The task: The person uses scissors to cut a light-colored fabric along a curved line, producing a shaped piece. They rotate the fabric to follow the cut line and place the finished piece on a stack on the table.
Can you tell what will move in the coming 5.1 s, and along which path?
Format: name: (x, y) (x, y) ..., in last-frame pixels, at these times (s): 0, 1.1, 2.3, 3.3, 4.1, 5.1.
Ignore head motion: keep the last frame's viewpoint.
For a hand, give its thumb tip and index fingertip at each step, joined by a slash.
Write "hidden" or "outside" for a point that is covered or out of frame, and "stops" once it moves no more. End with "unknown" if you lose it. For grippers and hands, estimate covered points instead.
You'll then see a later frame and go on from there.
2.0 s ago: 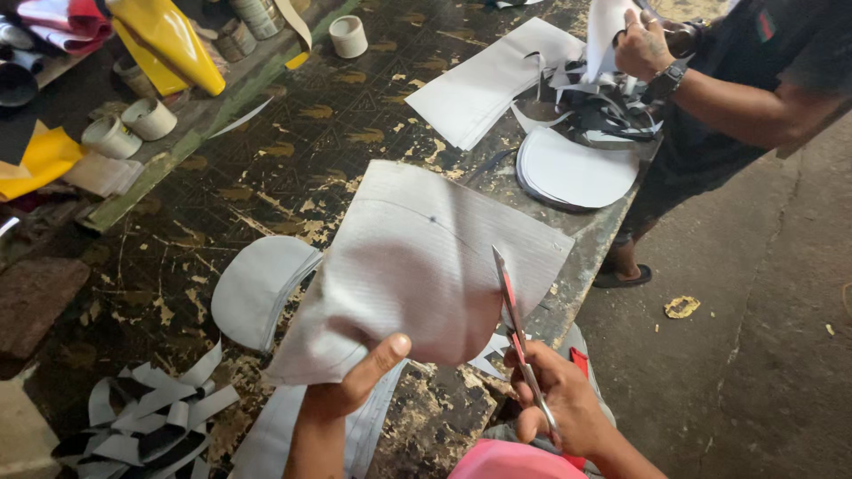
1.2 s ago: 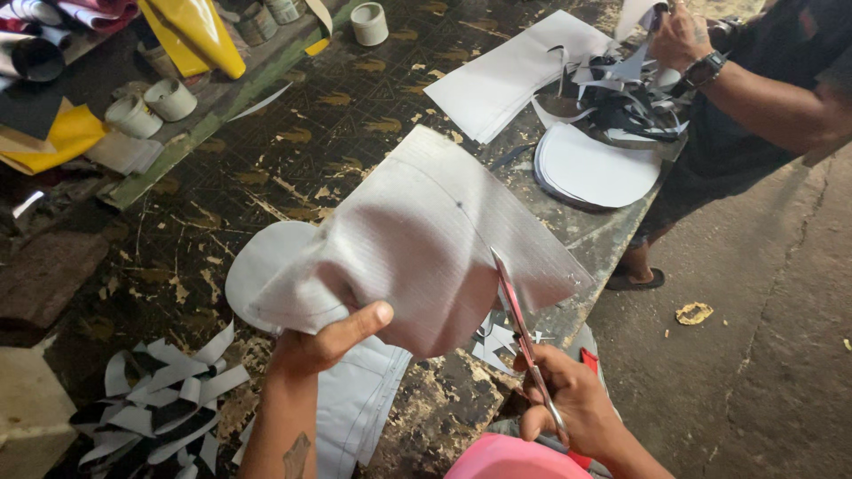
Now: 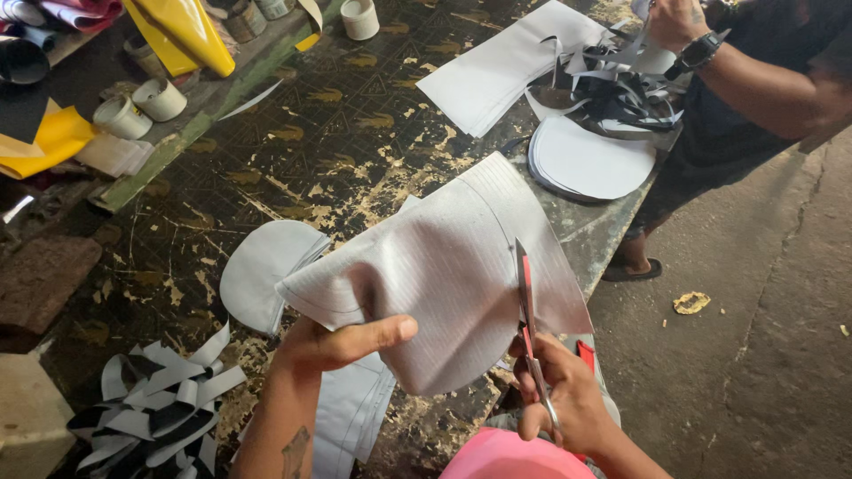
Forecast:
metal scissors: (531, 349) (524, 348) (530, 356) (523, 356) (531, 356) (517, 365)
light-colored fabric piece: (433, 279) (426, 316) (401, 286) (393, 252) (420, 292) (400, 284)
left hand: (405, 327)/(411, 273) (384, 353)/(394, 291) (357, 304)/(363, 285) (353, 294)/(356, 241) (384, 306)/(386, 242) (353, 318)/(369, 251)
right hand: (530, 434)/(511, 353) (526, 428)/(509, 364) (541, 439)/(519, 367) (522, 437)/(516, 374) (532, 435)/(517, 359) (533, 450)/(510, 381)

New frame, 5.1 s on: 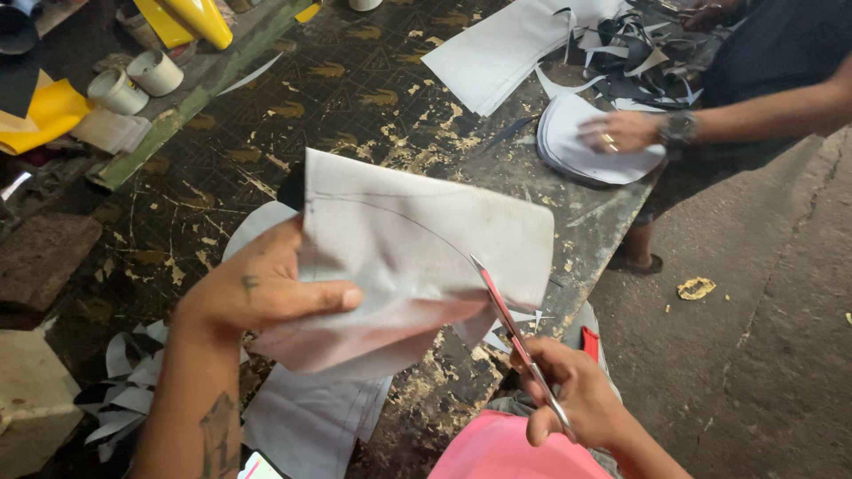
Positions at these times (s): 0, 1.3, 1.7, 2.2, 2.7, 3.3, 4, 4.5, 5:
metal scissors: (520, 349) (515, 353) (513, 359) (514, 358) (513, 360) (512, 370) (516, 375) (510, 373) (501, 371)
light-colored fabric piece: (402, 266) (404, 287) (427, 276) (445, 291) (436, 304) (440, 314) (465, 340) (457, 341) (446, 353)
left hand: (353, 302)/(370, 230) (361, 318)/(392, 242) (382, 289)/(399, 252) (406, 305)/(433, 250) (402, 310)/(431, 257) (406, 322)/(433, 244) (443, 345)/(479, 268) (437, 347)/(479, 276) (426, 351)/(470, 281)
right hand: (536, 434)/(513, 364) (521, 433)/(515, 369) (520, 443)/(513, 380) (527, 450)/(512, 376) (524, 448)/(515, 387) (535, 456)/(515, 387) (545, 455)/(507, 391) (536, 454)/(504, 396) (521, 459)/(507, 405)

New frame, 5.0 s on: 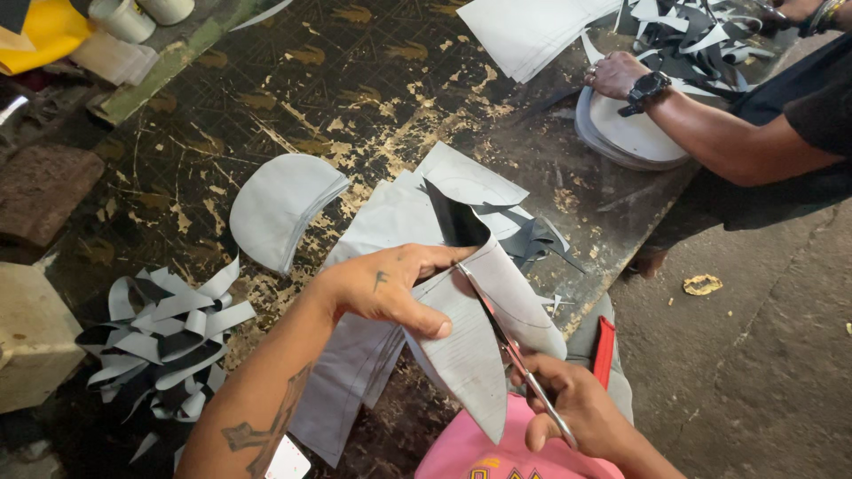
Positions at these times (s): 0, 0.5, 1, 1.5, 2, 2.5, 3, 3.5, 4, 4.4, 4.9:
metal scissors: (511, 351) (496, 345) (482, 339) (526, 323) (518, 339) (521, 343) (526, 344) (528, 343) (534, 343) (545, 336) (547, 338)
light-colored fabric piece: (463, 335) (444, 340) (431, 341) (348, 203) (384, 294) (440, 262) (447, 266) (447, 263) (444, 268) (446, 279) (447, 286)
left hand: (444, 334)/(493, 260) (421, 332)/(464, 264) (407, 331)/(442, 255) (296, 258)/(281, 241) (397, 336)/(398, 335) (456, 291)/(459, 275) (474, 300)/(480, 293) (472, 301)/(476, 301) (458, 295)/(459, 303) (438, 301)/(437, 288) (451, 325)/(452, 322)
right hand: (526, 443)/(513, 384) (508, 427)/(507, 380) (496, 422)/(498, 377) (527, 398)/(521, 360) (525, 401)/(522, 373) (541, 417)/(514, 367) (537, 415)/(518, 360) (528, 410)/(523, 366) (527, 409)/(528, 367) (547, 418)/(539, 359) (538, 418)/(536, 359)

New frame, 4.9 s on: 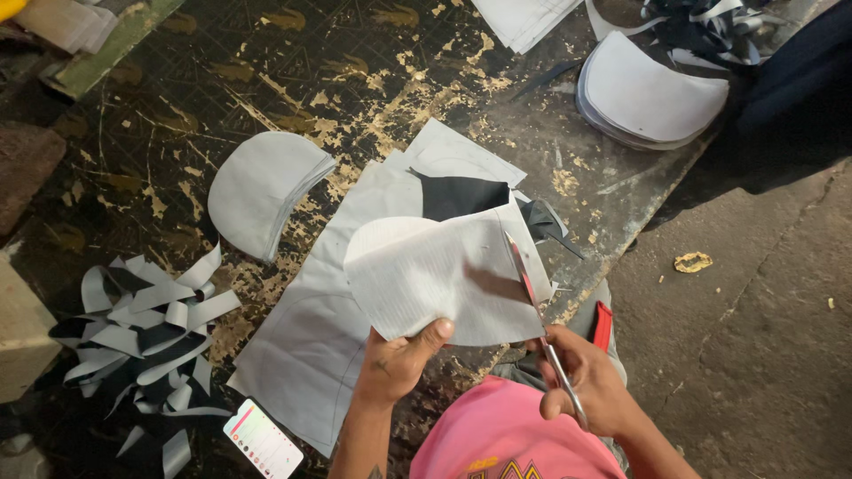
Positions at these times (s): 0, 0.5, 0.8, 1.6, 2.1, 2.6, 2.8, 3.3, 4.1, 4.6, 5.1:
metal scissors: (543, 330) (541, 326) (542, 327) (538, 340) (540, 332) (538, 328) (538, 331) (540, 328) (542, 320) (543, 314) (546, 305)
light-colored fabric piece: (442, 279) (438, 276) (427, 282) (436, 264) (439, 257) (440, 260) (443, 261) (468, 289) (476, 290) (482, 297) (493, 312)
left hand: (446, 322)/(447, 317) (444, 329)/(443, 314) (396, 333)/(409, 290) (413, 316)/(385, 253) (420, 317)/(401, 261) (425, 323)/(403, 264) (428, 327)/(397, 261) (446, 358)/(425, 290) (461, 363)/(444, 302) (463, 370)/(446, 312) (473, 385)/(469, 344)
right hand: (533, 413)/(531, 350) (530, 401)/(531, 349) (546, 410)/(541, 353) (555, 427)/(530, 351) (550, 418)/(535, 356) (534, 409)/(535, 360) (534, 408)/(532, 362) (531, 416)/(529, 351) (522, 390)/(527, 344) (521, 382)/(524, 340) (532, 362)/(524, 320)

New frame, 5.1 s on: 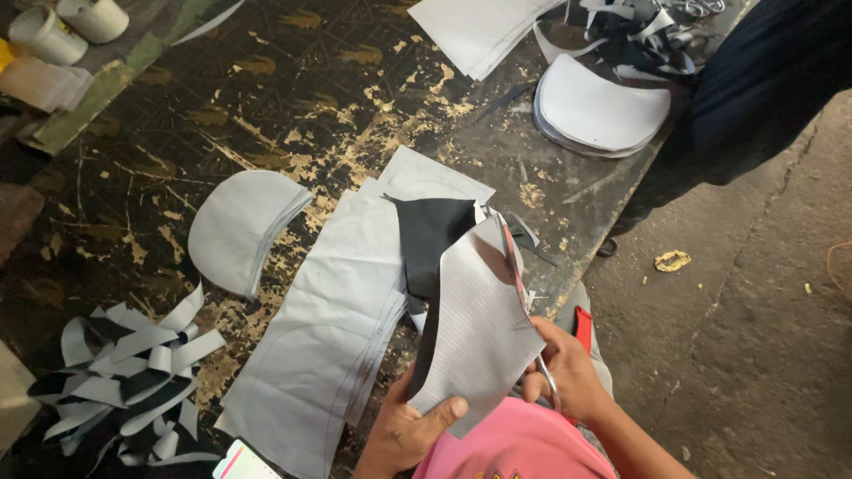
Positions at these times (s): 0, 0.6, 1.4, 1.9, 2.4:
metal scissors: (527, 314) (518, 308) (535, 341) hidden hidden
light-colored fabric piece: (475, 326) (471, 329) (337, 329) (345, 315) (215, 281)
left hand: (461, 401)/(455, 361) (459, 400)/(450, 353) (344, 336)/(334, 319) (362, 339)/(349, 314) (221, 272)/(214, 267)
right hand: (519, 372)/(507, 331) (509, 366)/(503, 325) (518, 374)/(498, 356) unknown

